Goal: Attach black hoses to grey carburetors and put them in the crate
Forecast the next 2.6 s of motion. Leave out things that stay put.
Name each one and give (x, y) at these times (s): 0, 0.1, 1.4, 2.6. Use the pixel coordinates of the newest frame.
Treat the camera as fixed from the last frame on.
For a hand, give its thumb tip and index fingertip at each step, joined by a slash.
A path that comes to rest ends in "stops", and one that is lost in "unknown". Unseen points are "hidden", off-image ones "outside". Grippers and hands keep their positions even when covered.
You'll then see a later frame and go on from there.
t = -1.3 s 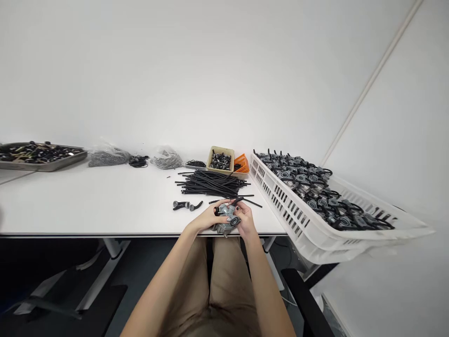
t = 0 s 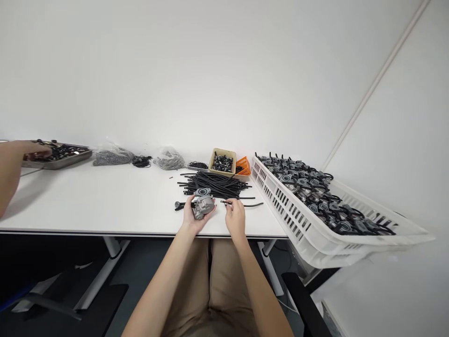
black hose: (243, 205) (248, 212) (253, 203) (249, 214)
left hand: (196, 196)/(205, 194) (197, 195)/(206, 194) (206, 194)/(206, 196) (205, 193)/(206, 196)
right hand: (230, 206)/(225, 203) (233, 205)/(229, 201) (232, 204)/(235, 204) (234, 211)/(228, 202)

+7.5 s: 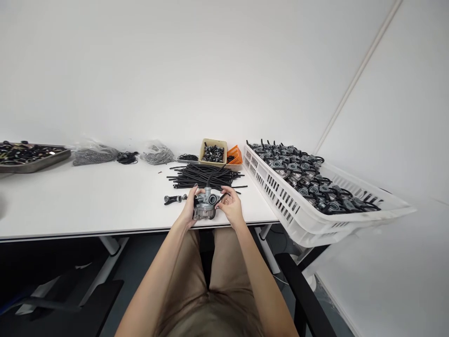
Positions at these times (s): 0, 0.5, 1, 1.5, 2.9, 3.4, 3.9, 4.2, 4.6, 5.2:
black hose: (222, 198) (218, 198) (213, 193) (213, 192) (210, 191) (204, 192) (201, 198) (203, 198) stops
right hand: (214, 205)/(222, 189) (214, 202)/(221, 194) (213, 205)/(216, 196) (213, 204)/(217, 193) (214, 212)/(214, 191) (214, 206)/(215, 189) (215, 199)/(217, 191) (219, 195)/(220, 196) (210, 207)/(211, 208) (208, 215)/(210, 213)

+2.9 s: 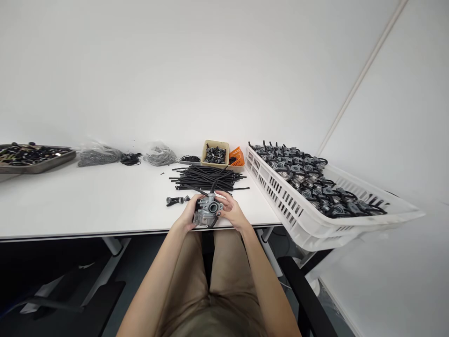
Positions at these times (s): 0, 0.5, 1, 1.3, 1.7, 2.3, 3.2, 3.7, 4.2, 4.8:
grey carburetor: (208, 212) (207, 208) (209, 203) stops
black hose: (212, 192) (206, 193) (203, 199) (205, 200) stops
right hand: (216, 214)/(216, 192) (216, 207)/(217, 190) (217, 200)/(219, 192) (221, 197)/(222, 197) (212, 208)/(212, 209) (210, 216)/(212, 214) (214, 209)/(214, 206) (213, 205)/(216, 207) (214, 205)/(220, 208) (216, 204)/(220, 205)

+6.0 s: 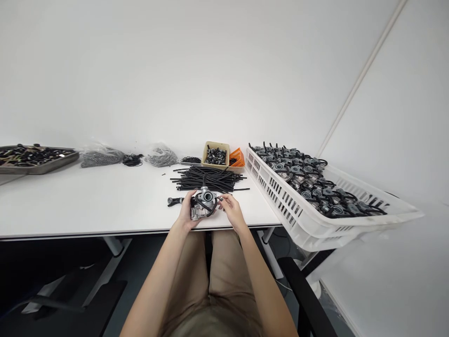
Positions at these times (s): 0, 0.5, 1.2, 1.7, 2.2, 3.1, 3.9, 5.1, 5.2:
grey carburetor: (203, 202) (206, 203) (207, 203) (208, 204) (208, 204) (201, 202) (205, 202) (215, 199) (217, 198)
black hose: (204, 205) (207, 205) (209, 203) (209, 202) (209, 202) (204, 201) (208, 201) (213, 204) (216, 203)
left hand: (198, 190)/(207, 191) (203, 194)/(206, 193) (203, 194)/(205, 190) (203, 198)/(206, 188) (204, 199)/(206, 188) (193, 188)/(202, 191) (199, 189)/(203, 193) stops
right hand: (219, 199)/(218, 199) (218, 203)/(213, 192) (219, 200)/(215, 193) (219, 200)/(215, 194) (219, 201)/(215, 192) (215, 207)/(218, 206) (213, 210)/(217, 214) (212, 210)/(224, 191) (215, 208)/(228, 190)

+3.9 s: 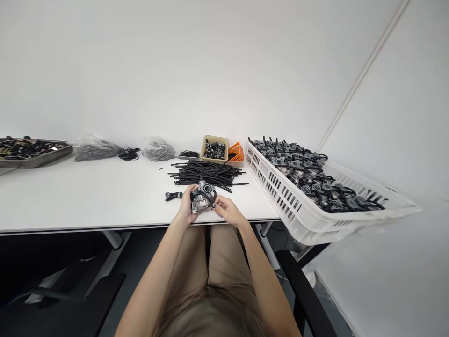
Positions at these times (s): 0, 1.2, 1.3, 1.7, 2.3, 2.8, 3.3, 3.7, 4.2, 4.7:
grey carburetor: (203, 197) (213, 194) (216, 193) (398, 149) (340, 172) (333, 169) (323, 164) hidden hidden hidden
black hose: (206, 196) (211, 199) (214, 198) (402, 173) hidden hidden hidden hidden hidden hidden
metal cap with short black elbow tube: (182, 195) (182, 195) (182, 195) (182, 195) (182, 195) (182, 195) (182, 195) (182, 195) (198, 186) (229, 213)
left hand: (197, 184)/(201, 188) (200, 187)/(202, 183) (199, 187)/(202, 183) (206, 189)/(208, 188) (211, 192)/(211, 192) (213, 193)/(212, 193) (212, 194)/(212, 194) (217, 203)/(215, 209) (217, 207)/(214, 212) (220, 207)/(219, 209)
right hand: (211, 205)/(215, 208) (210, 205)/(222, 186) (214, 203)/(227, 184) (366, 160)/outside (336, 176)/(344, 167) (328, 164)/(335, 160) (328, 151)/(334, 149) (218, 171)/(214, 169) (210, 189)/(206, 190) (237, 211)/(235, 214)

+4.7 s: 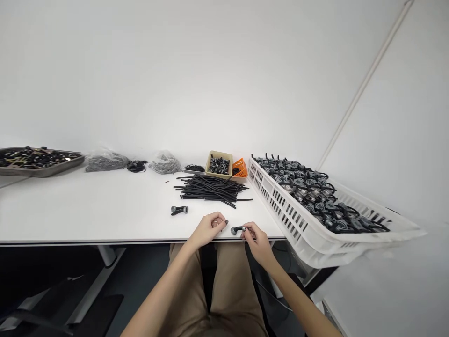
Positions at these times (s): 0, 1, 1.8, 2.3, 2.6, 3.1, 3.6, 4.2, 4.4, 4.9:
metal cap with short black elbow tube: (239, 229) (226, 208) (226, 208) (225, 207) (225, 207) (224, 209) stops
left hand: (227, 223)/(225, 225) (225, 202)/(223, 208) (225, 204)/(225, 203) (223, 205)/(225, 203) stops
right hand: (243, 228)/(241, 230) (226, 206)/(225, 200) (226, 207)/(227, 202) (224, 206)/(224, 202) (224, 206)/(223, 203) (223, 207)/(222, 204) (222, 208)/(221, 203) (221, 209)/(220, 205) stops

